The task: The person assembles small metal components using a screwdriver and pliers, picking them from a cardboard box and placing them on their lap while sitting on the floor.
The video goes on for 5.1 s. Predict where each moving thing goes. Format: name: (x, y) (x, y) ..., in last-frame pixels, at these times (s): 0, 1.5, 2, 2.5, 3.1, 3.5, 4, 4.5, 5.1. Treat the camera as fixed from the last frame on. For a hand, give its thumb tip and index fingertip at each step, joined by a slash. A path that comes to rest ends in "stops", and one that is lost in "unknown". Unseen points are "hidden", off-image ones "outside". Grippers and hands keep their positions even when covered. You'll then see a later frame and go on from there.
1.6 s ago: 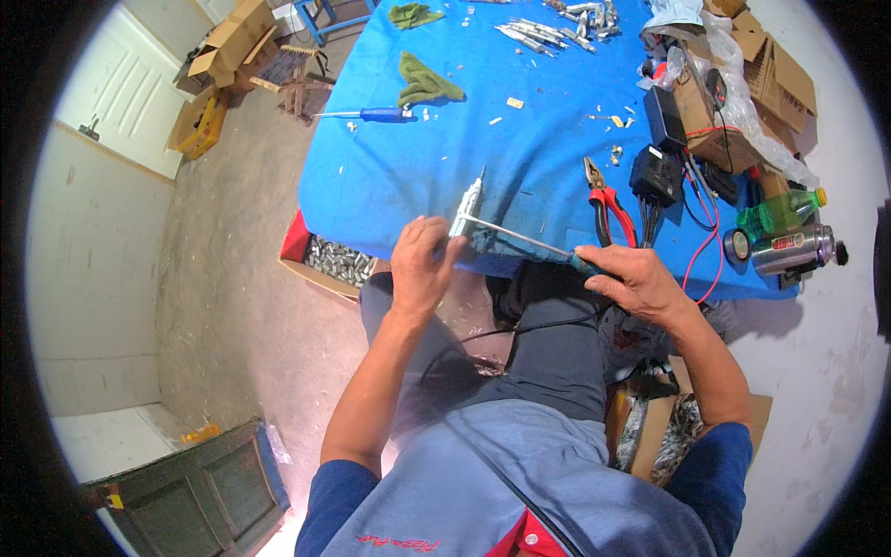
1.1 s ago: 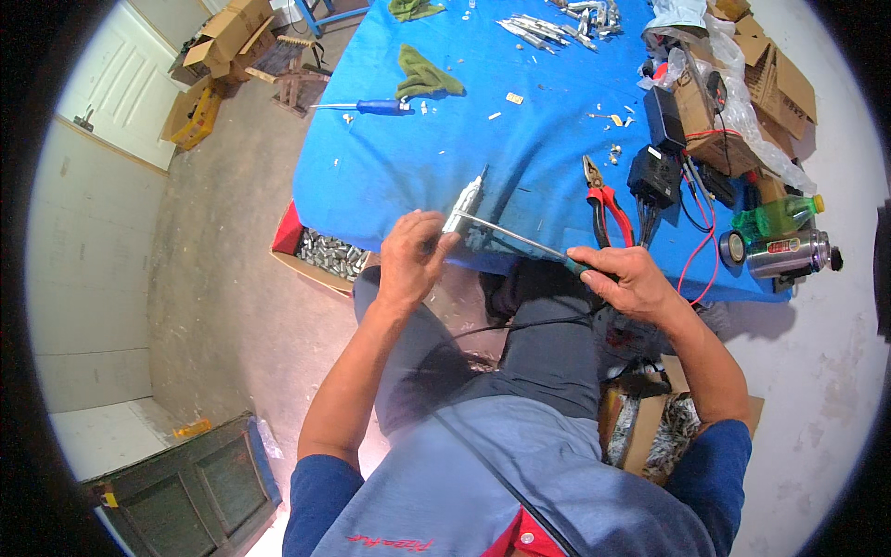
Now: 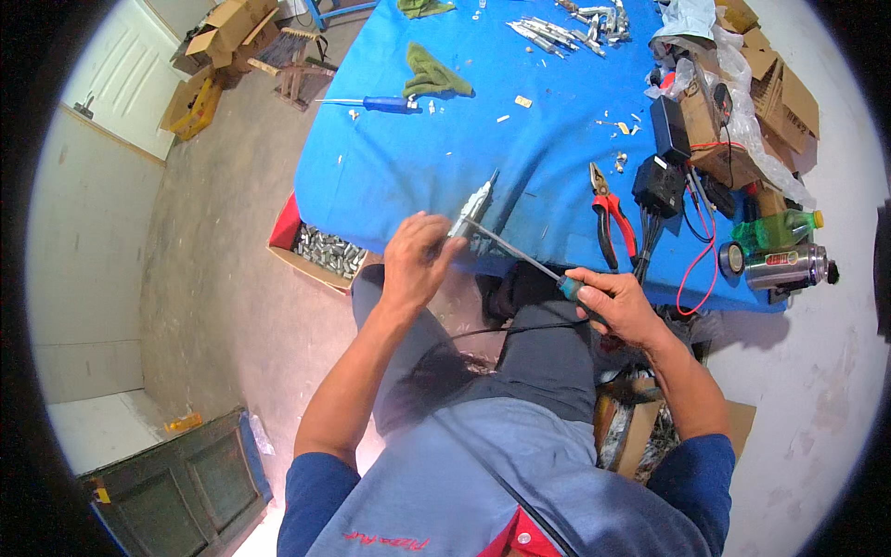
teal-handled screwdriver: (540, 267) (508, 138) (438, 171) (565, 220) (534, 265) (535, 262) (541, 258) (545, 245) (545, 243)
slim silver metal component: (472, 210) (483, 179) (470, 196) (473, 188) (473, 190) (474, 188) (479, 183) stops
left hand: (459, 240)/(446, 229) (487, 272)/(473, 245) (461, 206)/(448, 191) (462, 202)/(447, 193) (462, 205)/(449, 195) (463, 206)/(451, 196) (469, 204)/(454, 205) stops
right hand: (580, 293)/(565, 278) (499, 206)/(506, 183) (498, 199)/(485, 177) (595, 265)/(585, 237) (562, 305)/(555, 279) (564, 307)/(555, 275) (560, 303)/(560, 266) (574, 281)/(561, 252) (574, 277)/(568, 245)

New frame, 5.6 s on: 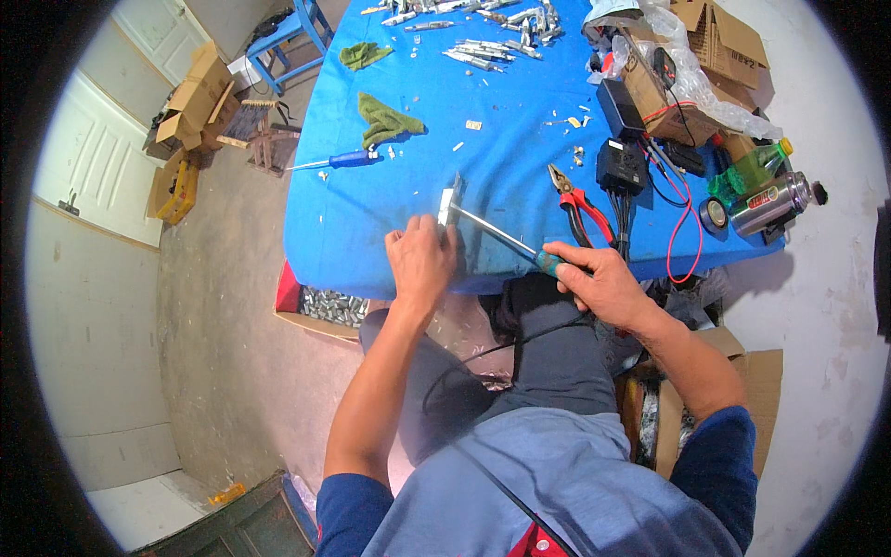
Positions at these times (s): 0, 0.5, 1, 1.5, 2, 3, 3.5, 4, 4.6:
teal-handled screwdriver: (526, 249) (526, 244) (521, 238) (523, 232) (519, 225) (514, 230) (534, 232) (473, 185) (463, 187)
slim silver metal component: (445, 209) (445, 210) (445, 207) (443, 210) (440, 210) (435, 214) (430, 212) (465, 268) (459, 270)
left hand: (449, 230)/(434, 236) (449, 233)/(435, 239) (449, 227)/(434, 234) (449, 230)/(435, 238) (449, 229)/(435, 237) (448, 231)/(426, 240) (438, 231)/(423, 251) (450, 279)/(469, 303) (440, 283)/(468, 303)
right hand: (559, 272)/(543, 250) (559, 265)/(549, 246) (550, 264)/(537, 243) (555, 248)/(541, 236) (553, 241)/(538, 226) (551, 239)/(535, 233) (574, 261)/(567, 230) (471, 239)/(473, 229) (463, 242)/(461, 224)

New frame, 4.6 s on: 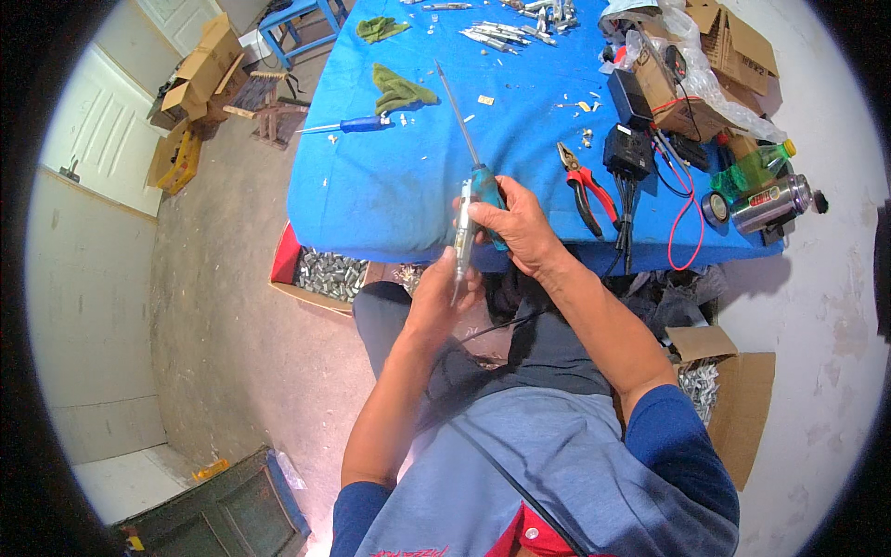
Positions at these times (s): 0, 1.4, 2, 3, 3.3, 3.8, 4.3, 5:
teal-handled screwdriver: (473, 155) (541, 229) (552, 264) (557, 250) stops
slim silver metal component: (464, 237) (462, 231) (458, 226) (466, 219) stops
left hand: (444, 248)/(470, 270) (439, 240)/(460, 263) (445, 235)/(461, 261) (461, 233)/(463, 262) stops
right hand: (470, 208)/(468, 192) (585, 264)/(574, 228) (598, 296)/(584, 269) (604, 278)/(585, 254) (609, 271)/(589, 249) stops

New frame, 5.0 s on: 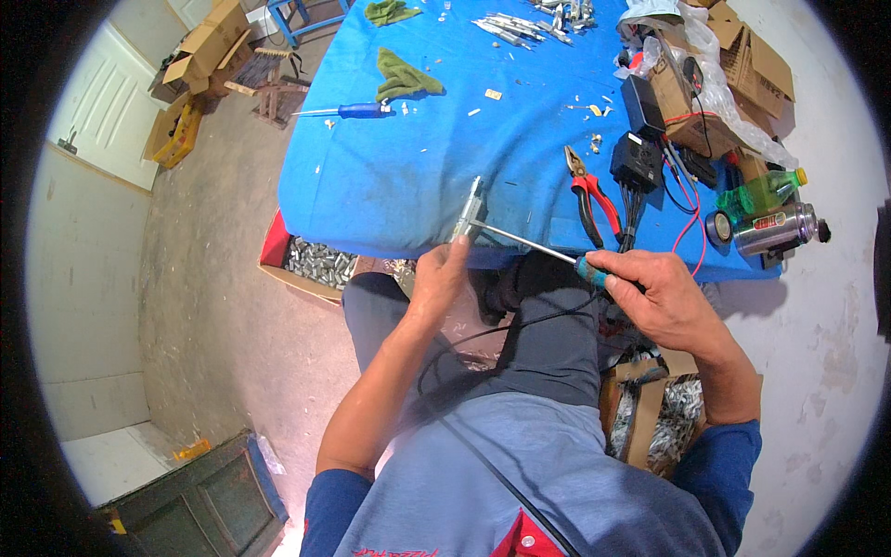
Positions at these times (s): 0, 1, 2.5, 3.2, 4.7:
teal-handled screwdriver: (562, 256) (551, 255) (527, 268) stops
slim silver metal component: (468, 214) (459, 213) (446, 209) stops
left hand: (463, 235)/(462, 264) (460, 233)/(463, 264) (451, 228)/(445, 260) (446, 227)/(440, 262) (438, 224)/(433, 264)
right hand: (612, 282)/(595, 261) (601, 284)/(583, 259) (555, 308)/(545, 277) (554, 294)/(541, 268) (556, 292)/(537, 274)

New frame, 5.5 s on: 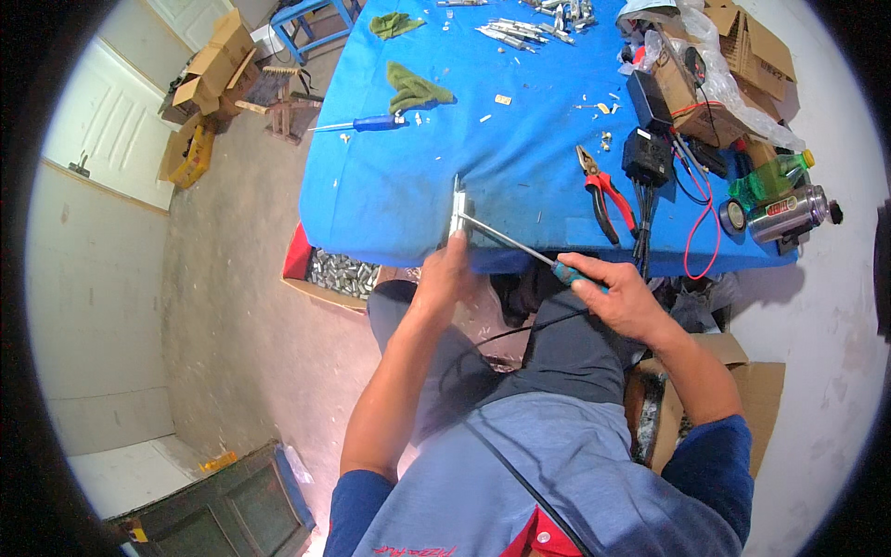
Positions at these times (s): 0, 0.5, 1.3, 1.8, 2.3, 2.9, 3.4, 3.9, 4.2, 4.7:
teal-handled screwdriver: (542, 258) (543, 255) (539, 257) (540, 250) (537, 249) (556, 242) (483, 190) (473, 163) (461, 169) (451, 183)
slim silver metal component: (458, 214) (458, 213) (458, 211) (457, 210) (456, 212) (461, 214) (478, 232) (483, 206) (492, 195) (477, 204)
left hand: (457, 231)/(459, 267) (454, 226)/(453, 263) (456, 225)/(454, 263) (453, 226)/(451, 262) (456, 226)/(452, 266) (460, 227)/(455, 265) (487, 236)/(493, 265) (504, 251)/(496, 269) (439, 213)/(426, 229) (459, 213)/(438, 212)
right hand: (575, 288)/(561, 256) (576, 280)/(561, 255) (567, 289)/(558, 257) (573, 265)/(556, 254) (568, 279)/(560, 247) (588, 267)/(574, 251) (492, 232)/(494, 224) (495, 213)/(488, 190) (519, 193)/(502, 174) (511, 193)/(488, 179)

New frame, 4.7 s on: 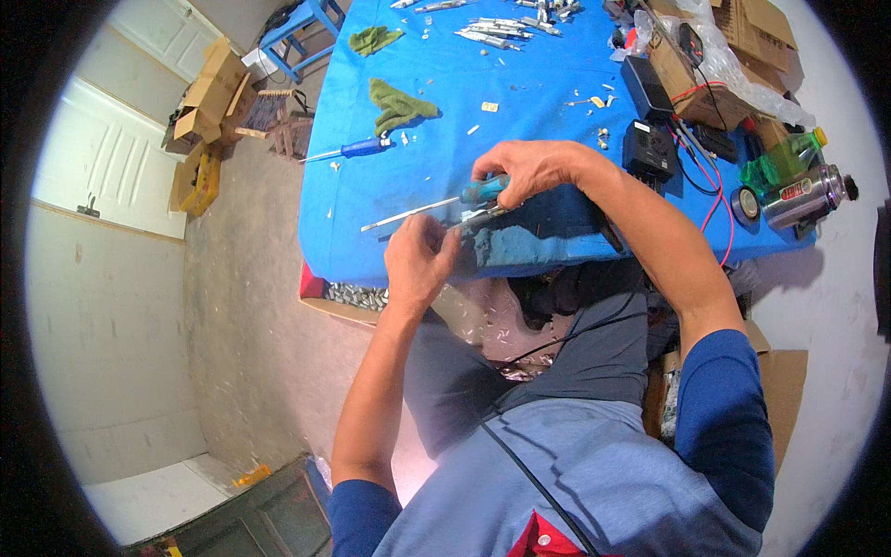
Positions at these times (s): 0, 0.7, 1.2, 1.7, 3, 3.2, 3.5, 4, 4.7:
teal-handled screwdriver: (444, 202) (442, 205) (578, 230) (574, 247) (558, 234) (557, 246) (564, 244) (566, 246) (531, 241)
slim silver metal component: (473, 220) (474, 222) (484, 205) (480, 205) (476, 198) (477, 198) (471, 190) (483, 203) (488, 204)
left hand: (455, 231)/(435, 232) (459, 238)/(442, 236) (464, 237)/(454, 235) (465, 239)/(455, 237) (463, 233)/(450, 235) (462, 234)/(448, 238) (454, 231)/(445, 237) (470, 240)/(456, 247) (482, 247)/(467, 255)
right hand: (506, 206)/(482, 192) (501, 211)/(479, 195) (624, 256)/(611, 220) (618, 279)/(604, 251) (599, 249)/(585, 236) (598, 262)/(586, 244) (605, 268)/(596, 246) (605, 273)/(593, 250) (567, 259)/(556, 240)

